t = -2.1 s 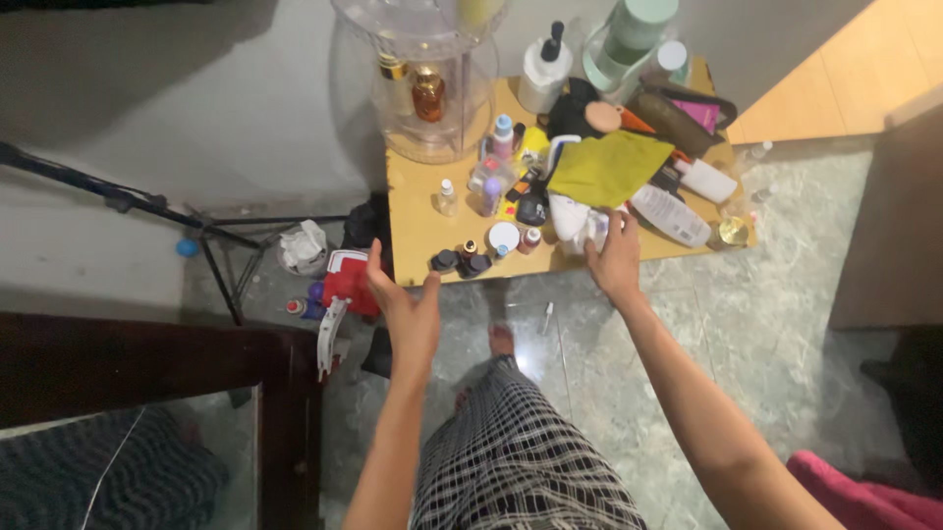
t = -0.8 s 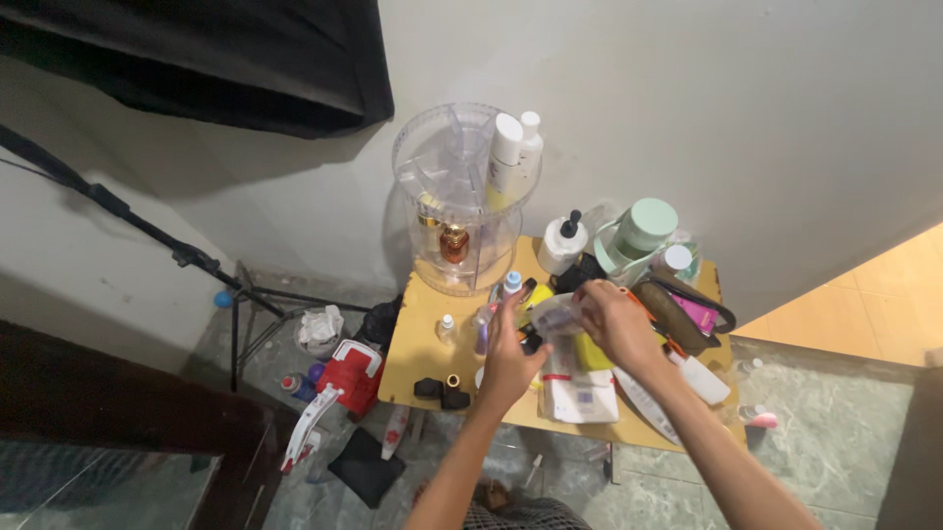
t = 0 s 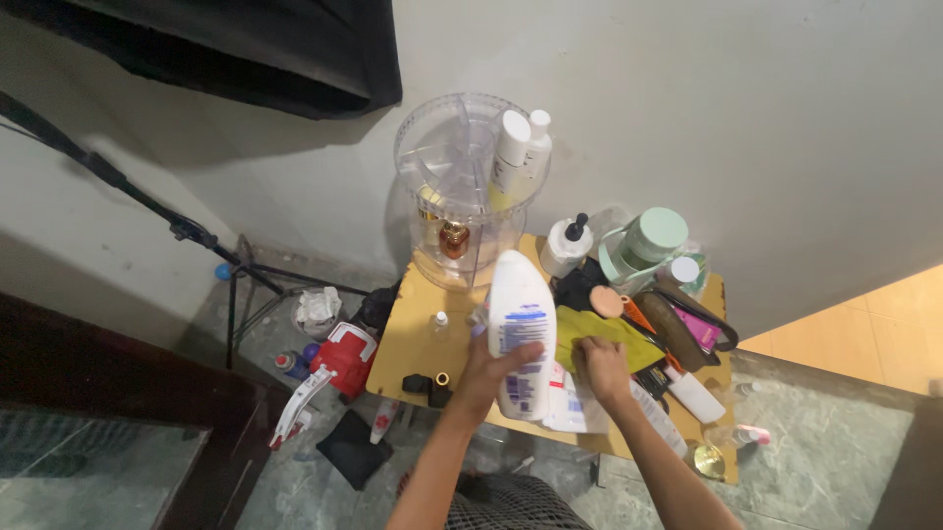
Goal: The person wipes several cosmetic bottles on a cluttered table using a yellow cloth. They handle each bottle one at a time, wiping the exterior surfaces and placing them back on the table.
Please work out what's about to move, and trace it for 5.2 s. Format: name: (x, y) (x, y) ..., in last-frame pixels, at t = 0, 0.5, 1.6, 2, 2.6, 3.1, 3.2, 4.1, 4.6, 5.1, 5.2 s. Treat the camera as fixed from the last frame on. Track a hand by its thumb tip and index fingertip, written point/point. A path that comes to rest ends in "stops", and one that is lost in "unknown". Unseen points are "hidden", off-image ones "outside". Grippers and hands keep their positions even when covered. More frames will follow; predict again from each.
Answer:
white lotion bottle with blue label: (520, 334) (540, 361) (464, 350) (442, 364) (479, 358) (482, 336) (487, 334) (491, 337) (490, 378) (494, 368) (473, 371)
yellow cloth with dark edging: (604, 339) (611, 300) (480, 312) (426, 244) (522, 285) (517, 273) (519, 275) (535, 277) (528, 293) (559, 272) (491, 255)
left hand: (537, 350)/(538, 333) (548, 385)/(543, 319) (469, 373)/(481, 303) (462, 358)/(491, 354) (494, 329)/(515, 304) (514, 340)/(511, 286) (515, 344)/(513, 294) (525, 337)/(515, 294) (522, 355)/(527, 325) (502, 341)/(503, 324) (497, 326)/(509, 310)
right hand: (577, 353)/(578, 348) (651, 319)/(643, 302) (524, 262)/(519, 277) (449, 280)/(492, 224) (578, 255)/(564, 249) (524, 260)/(532, 266) (553, 249)/(538, 259) (591, 252)/(560, 253) (571, 275)/(559, 289) (589, 270)/(568, 265) (520, 282)/(532, 266)

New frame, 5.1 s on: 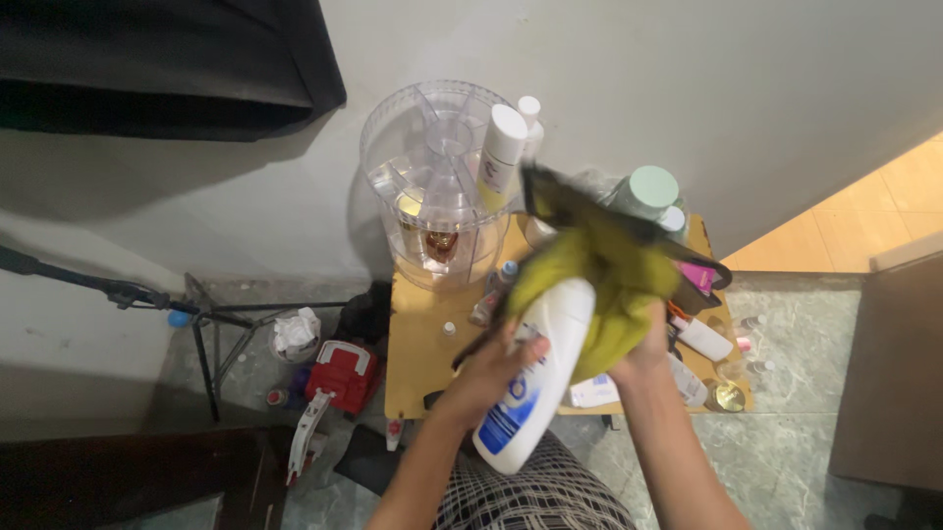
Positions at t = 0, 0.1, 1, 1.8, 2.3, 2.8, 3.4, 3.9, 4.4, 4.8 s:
white lotion bottle with blue label: (535, 375) (521, 390) (529, 383) (536, 387) (539, 358) (525, 381) (512, 364) (536, 364) (517, 368) (527, 359)
yellow cloth with dark edging: (601, 272) (527, 272) (545, 277) (519, 289) (567, 252) (518, 305) (511, 284) (579, 269) (537, 273) (594, 254)
left hand: (537, 346)/(526, 323) (535, 337)/(534, 311) (562, 345)/(546, 321) (547, 349)/(541, 329) (554, 347)/(568, 328) (515, 325)/(557, 366) (521, 317)/(544, 335) (550, 369)/(535, 309) (546, 387)/(516, 307) (524, 348)/(538, 334)
right hand: (621, 256)/(595, 255) (557, 290)/(560, 266) (560, 290)/(568, 256) (521, 315)/(534, 272) (644, 221)/(613, 211) (512, 286)/(537, 280) (526, 296)/(547, 240) (617, 225)/(581, 226) (561, 260)/(535, 258) (634, 249)/(588, 230)

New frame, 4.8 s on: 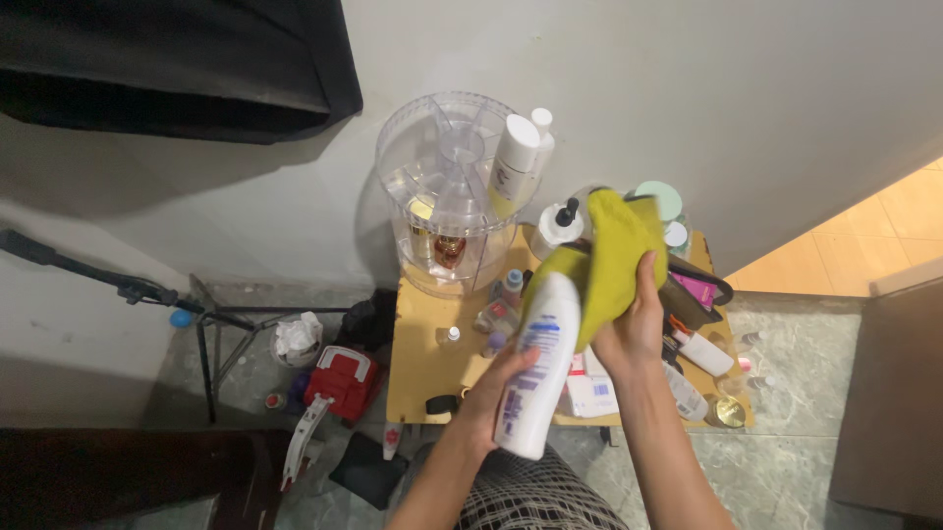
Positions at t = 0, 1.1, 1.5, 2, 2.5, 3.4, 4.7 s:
white lotion bottle with blue label: (538, 365) (518, 374) (533, 359) (465, 266) (501, 289) (513, 362) (514, 369)
yellow cloth with dark edging: (607, 265) (569, 273) (588, 267) (499, 336) (571, 280) (506, 221) (553, 235)
left hand: (536, 353)/(549, 341) (520, 321)/(548, 335) (547, 363)/(544, 311) (454, 265)/(485, 271) (527, 294)/(510, 252) (495, 310)/(540, 335) (525, 343)/(537, 306)
right hand: (646, 261)/(602, 243) (514, 309)/(531, 284) (601, 247)/(563, 256) (472, 389)/(478, 349) (576, 271)/(561, 258) (503, 255)/(506, 234) (564, 251)/(559, 243)

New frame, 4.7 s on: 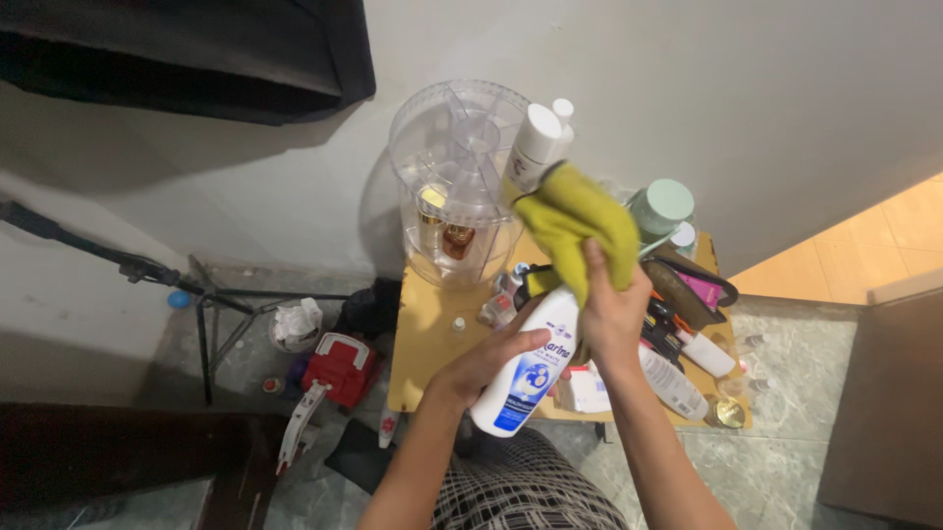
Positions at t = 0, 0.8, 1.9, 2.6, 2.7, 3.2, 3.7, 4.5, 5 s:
white lotion bottle with blue label: (530, 362) (517, 314) (483, 264) (559, 345) (551, 330) (563, 344) (566, 336) (568, 348) (532, 348)
yellow cloth with dark edging: (578, 228) (574, 273) (621, 297) (610, 240) (623, 234) (631, 233) (633, 270) (615, 257) (529, 275)
left hand: (543, 337)/(554, 300) (509, 268)/(513, 237) (475, 259)/(521, 237) (563, 314)/(574, 298) (555, 287)/(552, 271) (568, 315)/(589, 293) (581, 338)/(568, 288) (586, 382)/(564, 290) (537, 321)/(539, 293)
right hand: (589, 245)/(582, 237) (535, 308)/(533, 286) (580, 323)/(577, 308) (652, 223)/(612, 211) (617, 254)/(590, 237) (614, 234)/(615, 225) (597, 272)/(612, 255) (608, 246)/(609, 244) (544, 303)/(563, 250)

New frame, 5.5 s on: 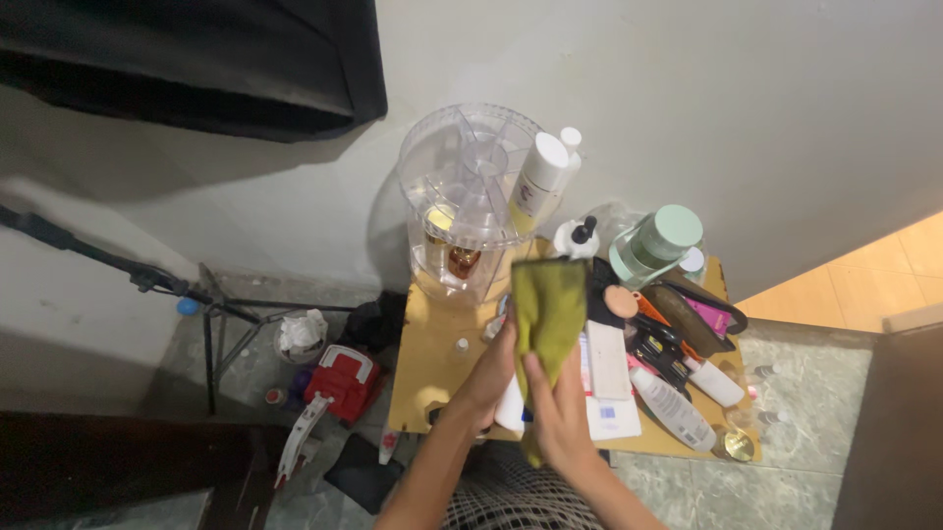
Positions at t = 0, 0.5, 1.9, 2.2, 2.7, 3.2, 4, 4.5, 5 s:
white lotion bottle with blue label: (516, 375) (523, 364) (492, 306) (488, 325) (535, 378) (533, 364) (546, 368) (522, 356) (533, 352)
yellow cloth with dark edging: (548, 324) (571, 303) (568, 342) (555, 369) (572, 315) (589, 296) (635, 325) (601, 301) (587, 314)
left hand: (516, 311)/(545, 301) (525, 302)/(545, 275) (494, 301)/(496, 275) (449, 278)/(500, 264) (531, 324)/(539, 302) (524, 315)/(549, 294) (563, 348)/(572, 303) (544, 365)/(534, 298) (559, 350)/(533, 302)
right hand: (532, 356)/(540, 307) (552, 337)/(557, 302) (527, 380)/(542, 343) (544, 351)/(543, 337) (562, 295)/(555, 274) (563, 291)/(551, 285) (653, 301)/(634, 276) (581, 327)/(582, 301) (612, 298)/(584, 285)

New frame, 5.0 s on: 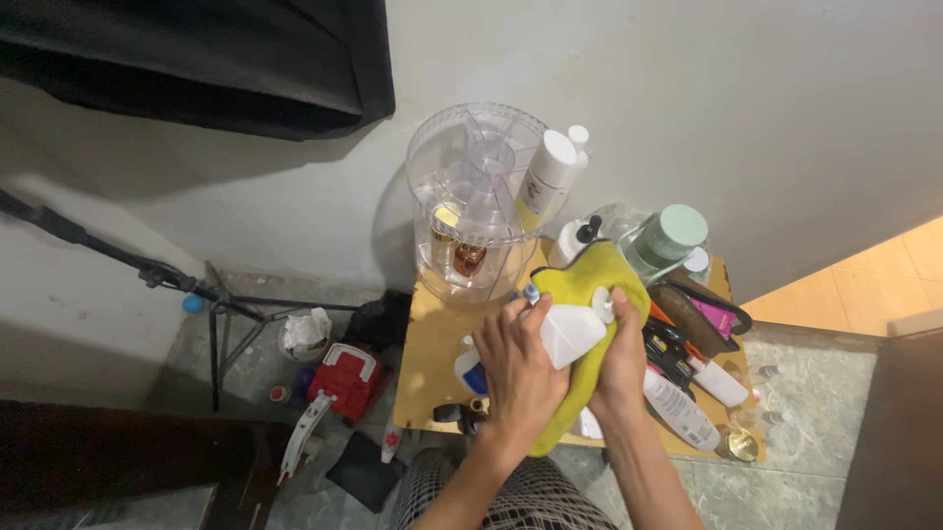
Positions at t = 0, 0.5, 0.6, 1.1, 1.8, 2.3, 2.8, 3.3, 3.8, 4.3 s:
white lotion bottle with blue label: (542, 344) (495, 363) (498, 370) (549, 383) (548, 396) (588, 362) (561, 344) (548, 378) (559, 372) (538, 335)
yellow cloth with dark edging: (595, 309) (587, 301) (573, 301) (615, 354) (603, 319) (639, 313) (653, 314) (602, 339) (605, 348) (651, 321)
left hand: (567, 344)/(543, 295) (538, 339)/(534, 292) (548, 362)/(530, 305) (574, 389)/(559, 310) (586, 406)/(556, 309) (606, 395)/(577, 315) (574, 365)/(541, 295) (574, 398)/(561, 312) (577, 400)/(561, 315) (549, 357)/(530, 291)
right hand: (620, 293)/(592, 280) (573, 341)/(576, 316) (567, 340)/(576, 318) (697, 288)/(616, 279) (593, 335)/(595, 314) (715, 296)/(665, 271) (726, 305)/(679, 270) (568, 347)/(605, 308) (604, 321)/(589, 314) (677, 305)/(675, 277)

